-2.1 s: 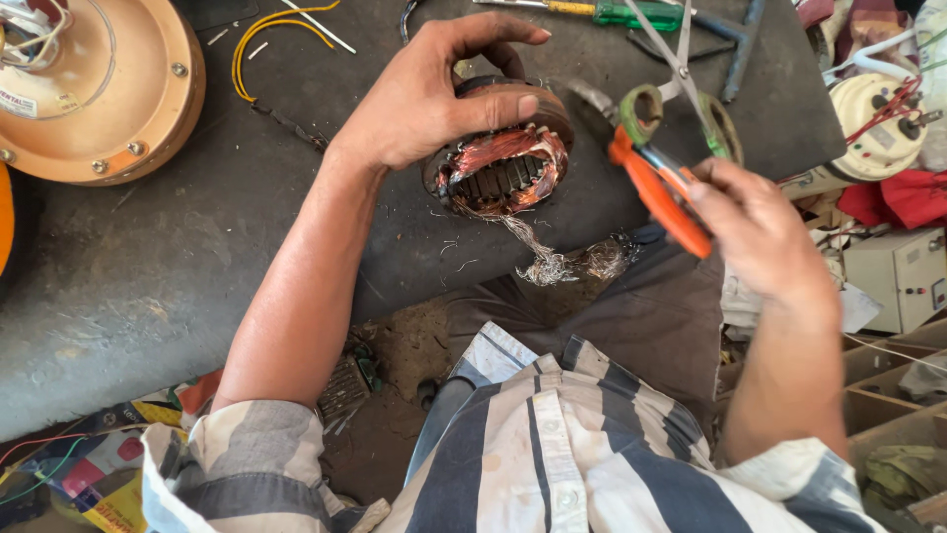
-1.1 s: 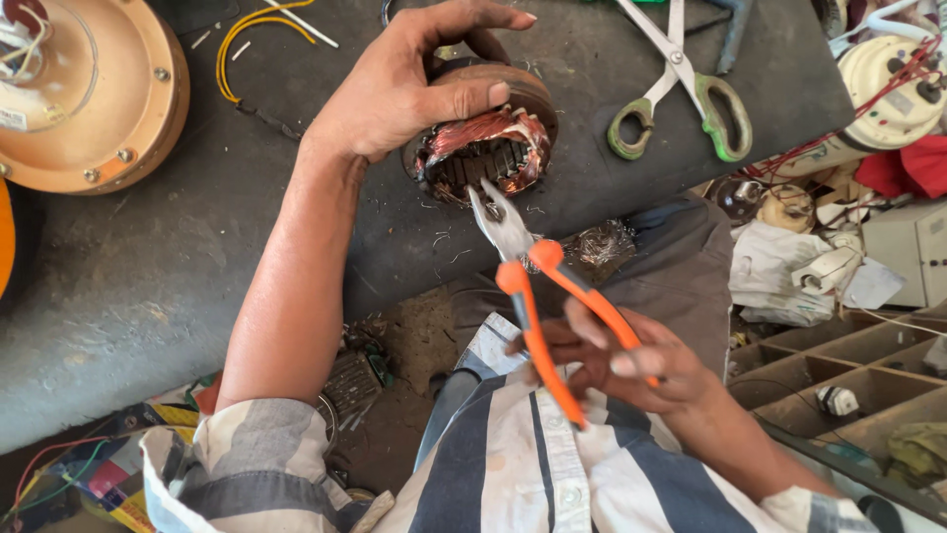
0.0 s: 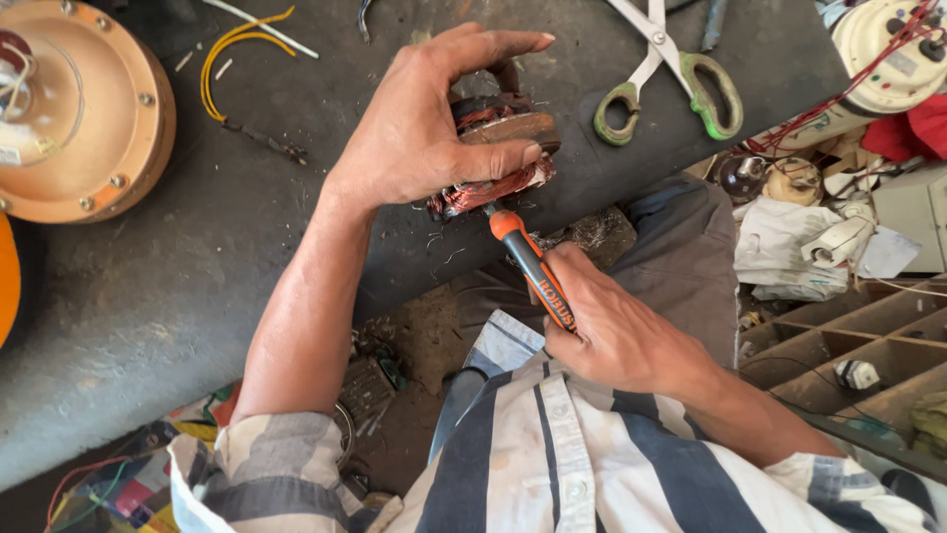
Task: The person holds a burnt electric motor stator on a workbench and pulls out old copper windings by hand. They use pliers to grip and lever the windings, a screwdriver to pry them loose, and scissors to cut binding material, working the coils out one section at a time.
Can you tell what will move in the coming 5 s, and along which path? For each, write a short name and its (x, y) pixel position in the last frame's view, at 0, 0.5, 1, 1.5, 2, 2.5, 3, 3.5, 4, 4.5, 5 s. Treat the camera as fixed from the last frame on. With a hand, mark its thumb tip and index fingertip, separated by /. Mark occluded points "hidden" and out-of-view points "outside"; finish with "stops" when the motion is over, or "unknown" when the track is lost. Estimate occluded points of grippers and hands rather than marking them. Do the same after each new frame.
burnt motor stator: (491, 152) (470, 139) (471, 139) (477, 140) (471, 135) (463, 133) (468, 136) (461, 131) (459, 132) (442, 124) (451, 141)
orange-handled pliers: (509, 231) (494, 250) (498, 224) (502, 237) (503, 242) (505, 235) (508, 248) (509, 247) (506, 250) (496, 275) (543, 309)
tangled bundle of winding wire: (589, 234) (589, 234) (589, 234) (589, 234) (589, 234) (589, 234) (589, 234) (589, 234) (589, 234) (541, 219) (559, 235)
left hand: (521, 154)/(533, 41) (488, 116)/(520, 43) (491, 121)/(523, 45) (502, 148)/(519, 36) (494, 122)/(501, 6) (492, 121)/(498, 14) (498, 109)/(477, 10) (486, 99)/(469, 8) (485, 114)/(479, 9) (441, 70)/(439, 18) (462, 135)/(489, 36)
right hand: (555, 322)/(534, 274) (586, 338)/(547, 313) (572, 307)/(544, 293) (539, 346)/(520, 303) (534, 341)/(530, 287) (571, 319)/(551, 296) (544, 335)/(537, 297) (558, 349)/(534, 310) (561, 348)/(549, 321) (540, 344)/(522, 310) (633, 383)/(599, 365)

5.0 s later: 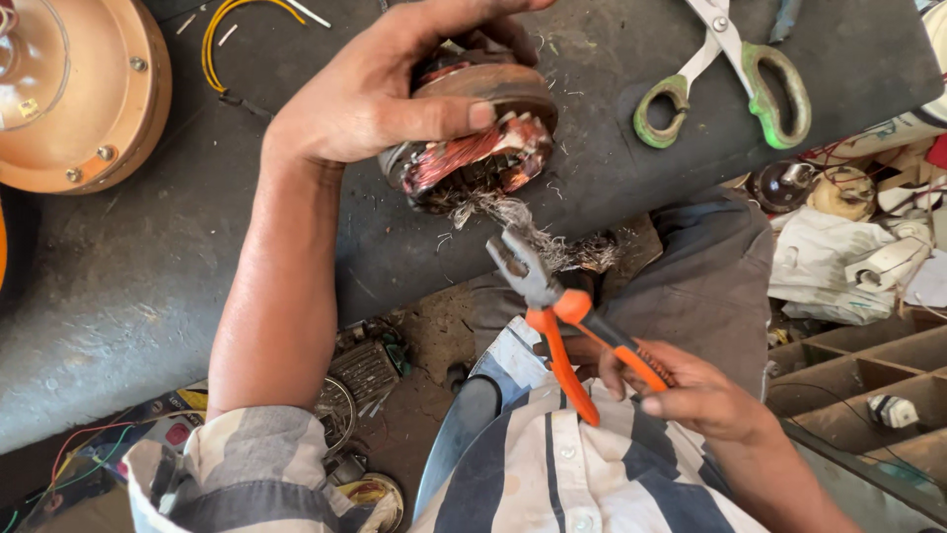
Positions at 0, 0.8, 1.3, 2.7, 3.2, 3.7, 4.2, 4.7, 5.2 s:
orange-handled pliers: (558, 314) (512, 230) (494, 211) (506, 226) (506, 214) (522, 226) stops
left hand: (483, 125)/(523, 11) (501, 123)/(529, 27) (487, 117)/(529, 17) (470, 118)/outside (468, 128)/outside (474, 122)/(508, 9) (466, 116)/outside (465, 142)/(513, 16) (467, 137)/(516, 45)
right hand: (648, 404)/(613, 378) (617, 326)/(493, 300) (575, 305)/(466, 263) (580, 328)/(527, 261) (576, 309)/(530, 266) (579, 339)/(562, 277) (558, 345)/(550, 292) (572, 330)/(534, 286) (567, 328)/(544, 301)

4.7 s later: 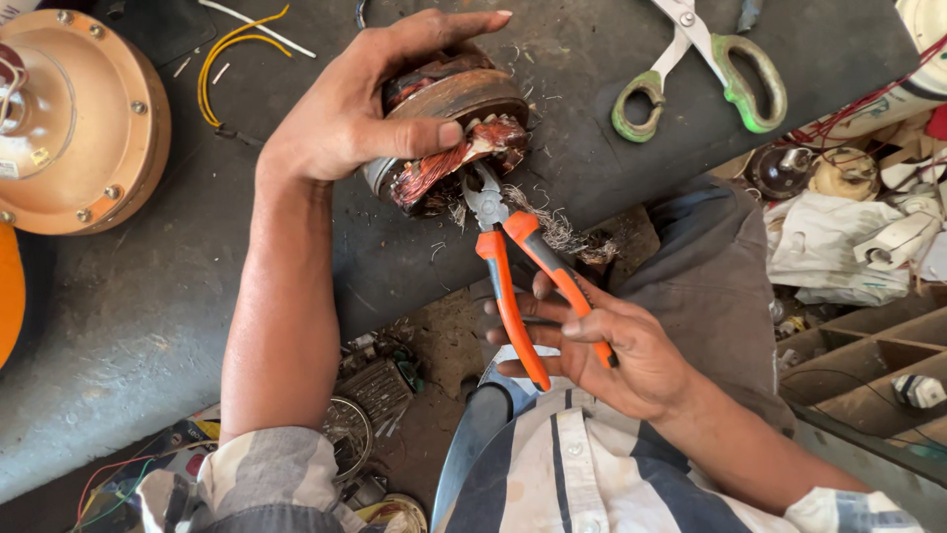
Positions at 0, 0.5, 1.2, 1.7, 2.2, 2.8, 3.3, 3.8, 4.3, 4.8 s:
burnt motor stator: (447, 132) (450, 141) (427, 132) (437, 150) (430, 138) (432, 139) (445, 137) (448, 138) (437, 128) (391, 128)
orange-handled pliers: (506, 237) (514, 235) (517, 255) (521, 267) (516, 286) (539, 309) (556, 317) (618, 330) (631, 294) (560, 141)
tangled bundle of winding wire: (556, 230) (556, 230) (554, 227) (566, 237) (544, 254) (565, 259) (570, 253) (598, 263) (613, 224) (500, 56)
left hand: (452, 153)/(488, 31) (454, 149)/(493, 57) (413, 107)/(466, 27) (438, 168)/(493, 43) (417, 133)/(470, 12) (428, 132)/(476, 26) (449, 137)/(493, 20) (452, 133)/(491, 4) (439, 110)/(482, 24) (423, 144)/outside
right hand: (575, 329)/(533, 289) (571, 328)/(546, 303) (555, 331)/(557, 290) (617, 350)/(582, 333) (557, 353)/(549, 303) (591, 369)/(575, 361) (616, 392)/(603, 385) (669, 397)/(647, 383) (688, 372)/(671, 363) (663, 240)/(638, 232)

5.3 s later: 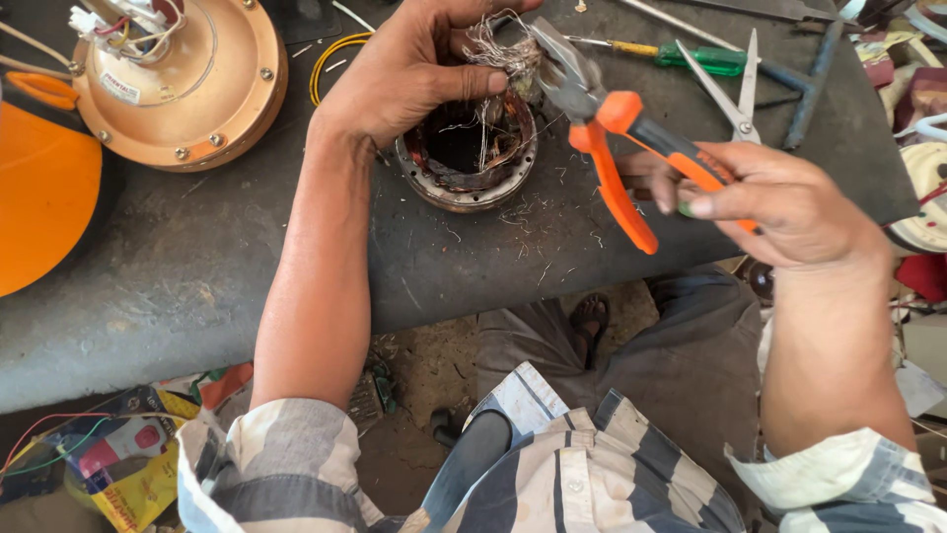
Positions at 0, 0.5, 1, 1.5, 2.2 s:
orange-handled pliers: (607, 126) (653, 89) (794, 23) (741, 41) (741, 41)
tangled bundle of winding wire: (518, 59) (535, 83) (537, 64) (543, 54) (542, 55)
left hand: (505, 85)/outside (513, 112)/(537, 9) (511, 95)/(538, 16) (509, 99)/(532, 17) (508, 91)/(525, 18)
right hand: (703, 208)/(660, 185) (818, 76)/(790, 58) (792, 53)/(797, 27) (723, 204)/(768, 156) (719, 211)/(724, 163)

